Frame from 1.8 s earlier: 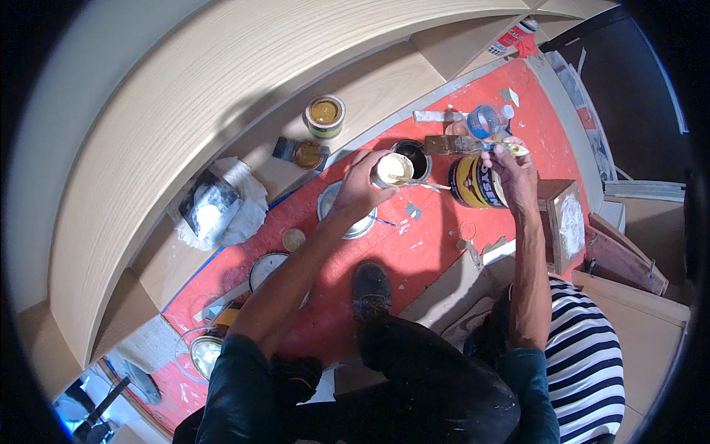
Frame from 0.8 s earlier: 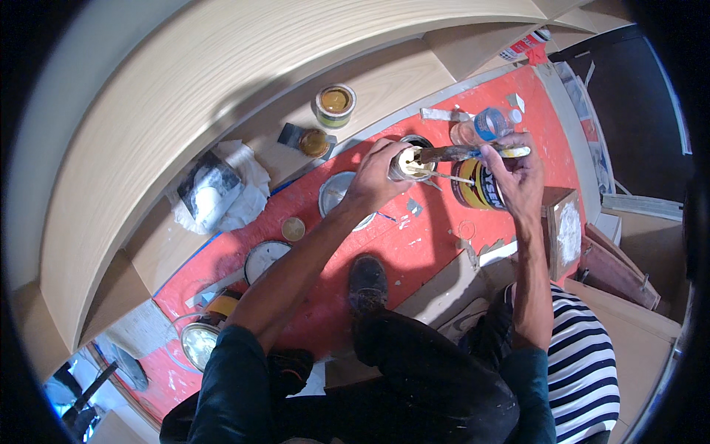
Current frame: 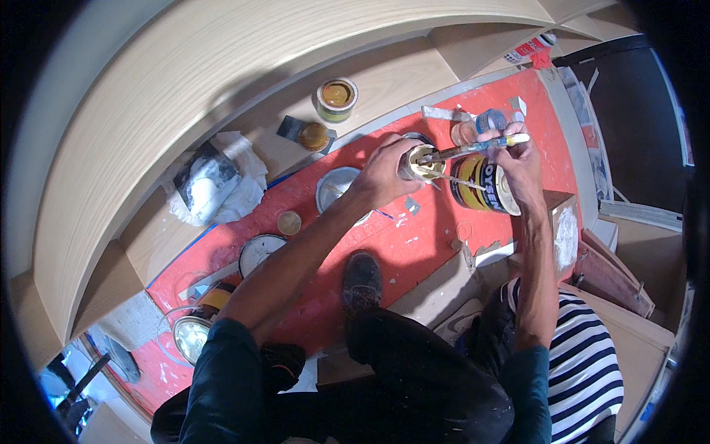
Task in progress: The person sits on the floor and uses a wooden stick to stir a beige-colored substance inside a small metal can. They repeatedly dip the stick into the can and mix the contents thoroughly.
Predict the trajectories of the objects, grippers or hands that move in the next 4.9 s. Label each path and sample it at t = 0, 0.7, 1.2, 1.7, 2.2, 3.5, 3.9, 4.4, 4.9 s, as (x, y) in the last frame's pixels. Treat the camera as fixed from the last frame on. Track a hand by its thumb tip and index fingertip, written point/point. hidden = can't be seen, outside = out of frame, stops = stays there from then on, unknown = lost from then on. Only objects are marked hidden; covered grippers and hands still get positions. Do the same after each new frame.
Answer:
small metal can of beige paint: (419, 164) (414, 164) (418, 167) (383, 180) (378, 193) (412, 163) (416, 166) (413, 170) (391, 173)
wooden stirring stick: (455, 180) (449, 178) (453, 183) (418, 194) (409, 205) (448, 177) (453, 183) (450, 187) (427, 187)
putty knife with pale yellow handle: (472, 148) (506, 144) (474, 146) (457, 150) (421, 156) (492, 156) (476, 154) (489, 157) (467, 148)
left hand: (419, 185)/(421, 146) (414, 186)/(413, 145) (420, 188)/(419, 145) (387, 200)/(386, 163) (380, 212)/(379, 174) (409, 181)/(411, 145) (416, 190)/(420, 150) (411, 189)/(417, 151) (389, 196)/(390, 156)
right hand: (493, 148)/(507, 136) (521, 145)/(536, 133) (499, 129)/(500, 126) (466, 145)/(472, 145) (416, 158)/(425, 161) (508, 157)/(518, 150) (500, 159)/(513, 148) (511, 162)/(519, 149) (482, 146)/(489, 139)

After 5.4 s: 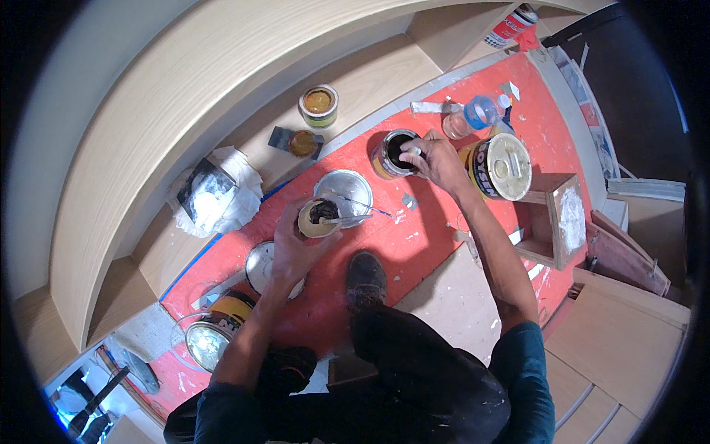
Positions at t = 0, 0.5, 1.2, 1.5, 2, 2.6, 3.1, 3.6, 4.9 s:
small metal can of beige paint: (318, 219) (353, 184) (397, 161) (396, 162) (401, 160) (360, 182) (281, 273) (238, 348) (235, 350)
wooden stirring stick: (346, 219) (387, 185) (438, 172) (437, 172) (442, 170) (408, 186) (274, 309) (232, 382) (225, 384)
putty knife with pale yellow handle: (413, 152) (432, 145) (459, 146) (464, 148) (469, 144) (411, 146) hidden hidden hidden
left hand: (341, 235)/(319, 202) (364, 202)/(350, 166) (400, 179)/(399, 144) (399, 180)/(398, 145) (403, 183)/(401, 144) (374, 208)/(353, 158) (304, 298)/(261, 245) (257, 364)/(221, 330) (250, 364)/(215, 335)
right hand: (404, 160)/(405, 146) (449, 138)/(446, 137) (474, 146)/(485, 137) (481, 151)/(493, 142) (497, 147)/(510, 134) (429, 151)/(427, 120) (288, 328)/(273, 305) (234, 391)/(237, 378) (230, 395)/(235, 383)

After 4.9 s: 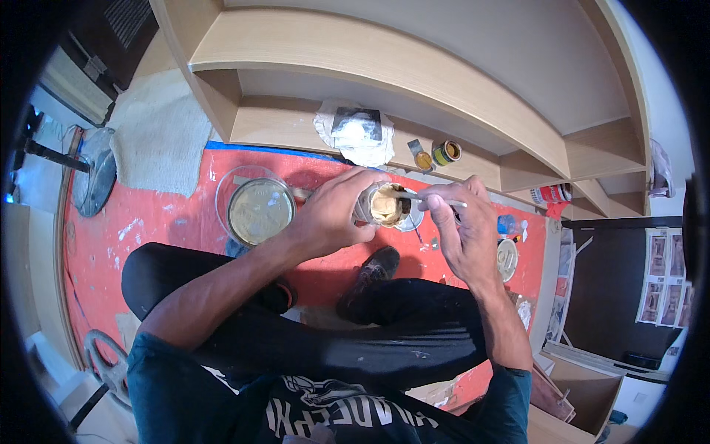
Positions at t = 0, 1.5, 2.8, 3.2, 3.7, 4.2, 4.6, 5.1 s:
wooden stirring stick: (427, 199) (421, 216) (426, 201) (427, 188) (435, 188) (439, 197) stops
left hand: (372, 224)/(386, 185) (381, 223)/(390, 184) (382, 228)/(383, 180) (385, 231)/(390, 185) (384, 227)/(386, 181) (374, 224)/(383, 182) (372, 221)/(381, 179) (372, 218)/(381, 177)
right hand: (426, 206)/(421, 206) (425, 211)/(421, 207) (416, 206)/(419, 200) (417, 198)/(420, 193) (429, 197)/(426, 190) (427, 204)/(428, 194) (434, 203)/(437, 199) (438, 201)/(442, 196)

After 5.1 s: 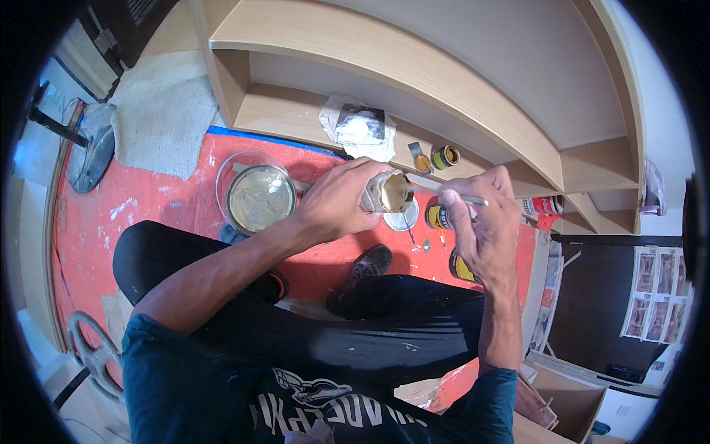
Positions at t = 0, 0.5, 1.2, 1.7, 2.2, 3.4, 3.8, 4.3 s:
wooden stirring stick: (446, 194) (429, 191) (431, 183) (428, 182) (425, 188) (430, 169) (428, 182) (431, 177)
left hand: (374, 211)/(386, 172) (377, 212)/(389, 170) (377, 210)/(385, 164) (384, 207)/(387, 163) (383, 207)/(388, 161) (379, 204)/(383, 156) (377, 202)/(381, 153) (378, 206)/(380, 158)
right hand: (443, 195)/(448, 191) (423, 190)/(422, 186) (423, 192)/(420, 187) (420, 186)/(419, 183) (416, 188)/(416, 180) (432, 169)/(427, 165) (427, 175)/(422, 172) (427, 173)/(424, 171)

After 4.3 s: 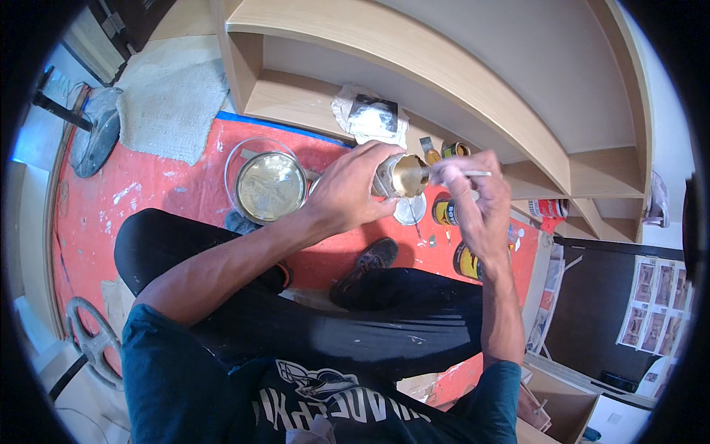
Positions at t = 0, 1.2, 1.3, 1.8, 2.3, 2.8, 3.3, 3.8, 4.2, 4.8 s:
wooden stirring stick: (449, 173) (467, 163) (453, 164) (471, 163) (466, 163) (479, 161) (487, 163) (450, 173) (445, 179) (444, 164)
right hand: (446, 168)/(442, 166) (502, 156)/(498, 155) (481, 158)/(481, 157) (503, 162)/(505, 155) (498, 158)/(494, 155) (510, 153)/(504, 152) (519, 158)/(519, 152) (440, 183)/(443, 172) (440, 182)/(440, 172) (436, 174)/(437, 162)

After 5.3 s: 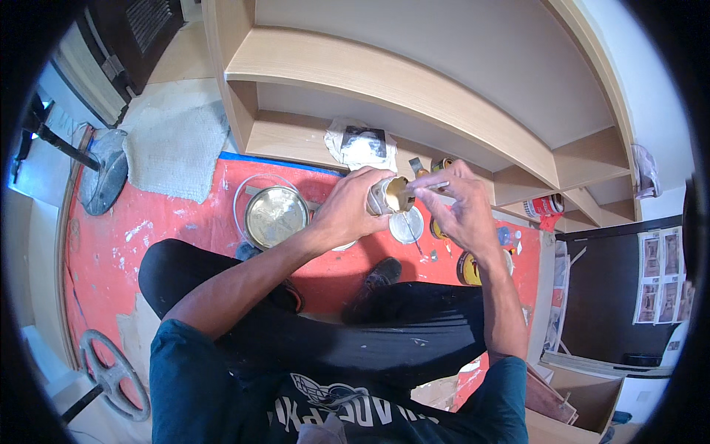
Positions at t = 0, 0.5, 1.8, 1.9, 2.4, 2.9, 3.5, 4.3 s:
wooden stirring stick: (424, 186) (429, 184) (427, 177) (427, 183) (430, 183) (428, 189) (436, 182) (456, 160)
left hand: (384, 216)/(391, 175) (386, 214)/(390, 174) (388, 211)/(390, 169) (387, 213)/(390, 171) (389, 212)/(393, 170) (390, 211)/(392, 167) (391, 208)/(393, 164) (400, 209)/(391, 165)
right hand: (421, 197)/(416, 186) (422, 197)/(418, 185) (422, 187)/(418, 177) (422, 187)/(418, 177) (424, 186)/(422, 177) (420, 193)/(417, 183) (427, 187)/(424, 175) (477, 151)/(473, 149)

